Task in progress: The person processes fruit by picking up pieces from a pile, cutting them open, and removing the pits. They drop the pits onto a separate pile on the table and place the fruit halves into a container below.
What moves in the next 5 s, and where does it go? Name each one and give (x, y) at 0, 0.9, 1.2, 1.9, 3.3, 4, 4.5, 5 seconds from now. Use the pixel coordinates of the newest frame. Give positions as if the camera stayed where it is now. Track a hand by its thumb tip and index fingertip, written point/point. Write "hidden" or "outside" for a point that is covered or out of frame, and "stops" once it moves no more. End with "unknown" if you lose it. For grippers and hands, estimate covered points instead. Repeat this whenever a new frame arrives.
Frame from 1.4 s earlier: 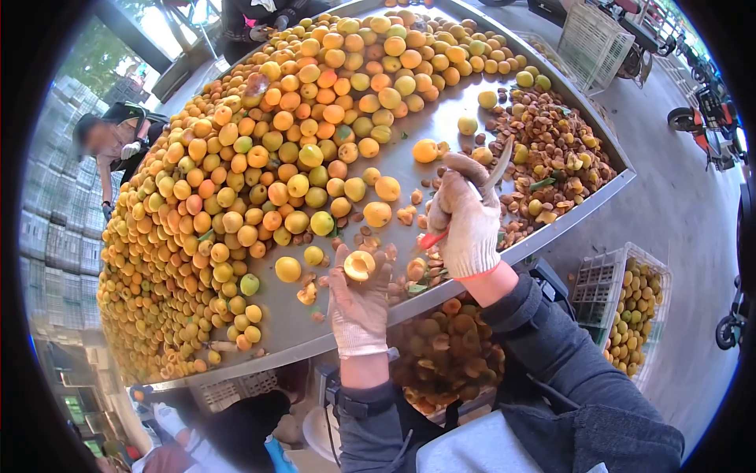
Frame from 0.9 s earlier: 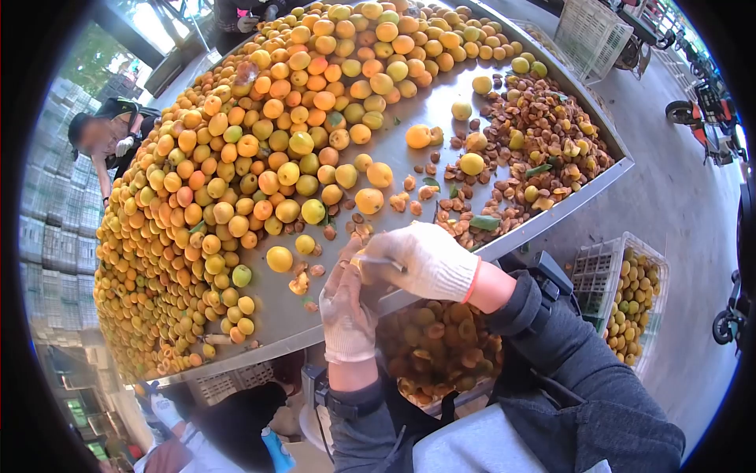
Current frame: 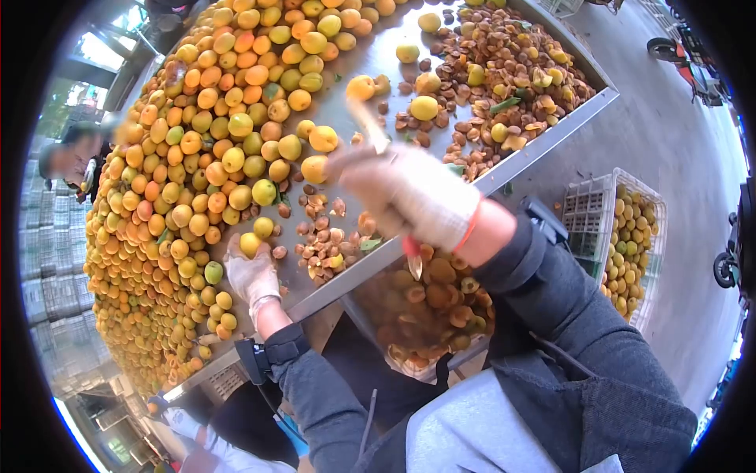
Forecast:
curved knife with red handle end: (391, 180) (337, 265) (338, 265) (336, 273) (344, 270) (337, 272) (332, 273) (335, 225)
yellow-orange apricot: (249, 244) (264, 262) (264, 259) (280, 257) (288, 267) (296, 265) (261, 270) (306, 254)
left hand: (257, 245)/(235, 237) (243, 274)/(259, 226) (247, 277)/(261, 224) (254, 272)/(282, 229) (302, 283)/(296, 233) (340, 268)/(289, 235) (296, 273)/(257, 238) (339, 261)/(289, 230)
right hand: (357, 174)/(340, 175) (337, 282)/(330, 276) (332, 287)/(323, 278) (334, 286)/(320, 272) (327, 275)/(311, 258) (327, 278)/(320, 258) (330, 280)/(329, 274) (316, 264)/(313, 225)

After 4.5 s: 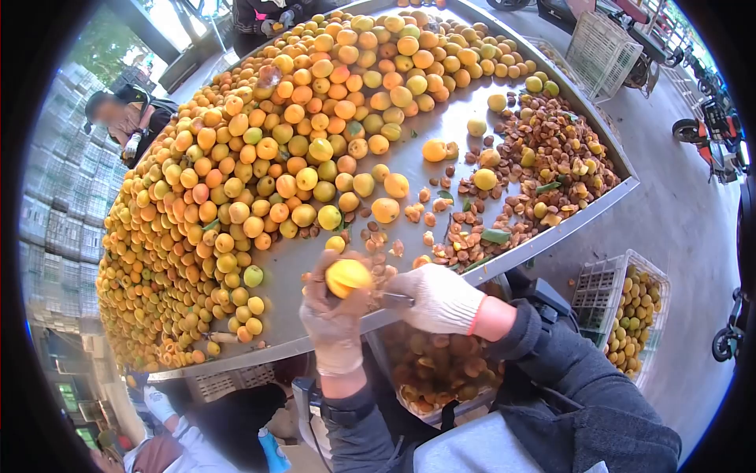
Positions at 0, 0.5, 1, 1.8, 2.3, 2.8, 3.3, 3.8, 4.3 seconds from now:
curved knife with red handle end: (396, 299) (419, 257) (416, 266) (503, 228) (475, 207) (460, 220) (447, 224) (382, 287) (412, 274)
yellow-orange apricot: (347, 279) (395, 274) (357, 285) (415, 290) (419, 301) (414, 307) (412, 307) (360, 282) (360, 281)
left hand: (373, 290)/(341, 252) (412, 288)/(380, 252) (332, 276)/(328, 251) (384, 264)/(413, 267) (403, 264)/(418, 274) (394, 267)/(409, 274) (430, 298)/(406, 275) (325, 263)/(360, 257) (330, 257)/(363, 253)
right hand: (394, 304)/(391, 300) (400, 284)/(395, 253) (392, 286)/(381, 276) (471, 214)/(464, 193) (440, 211)/(433, 192) (429, 218)/(422, 201) (427, 208)/(424, 191) (380, 294)/(367, 277) (396, 277)/(402, 262)

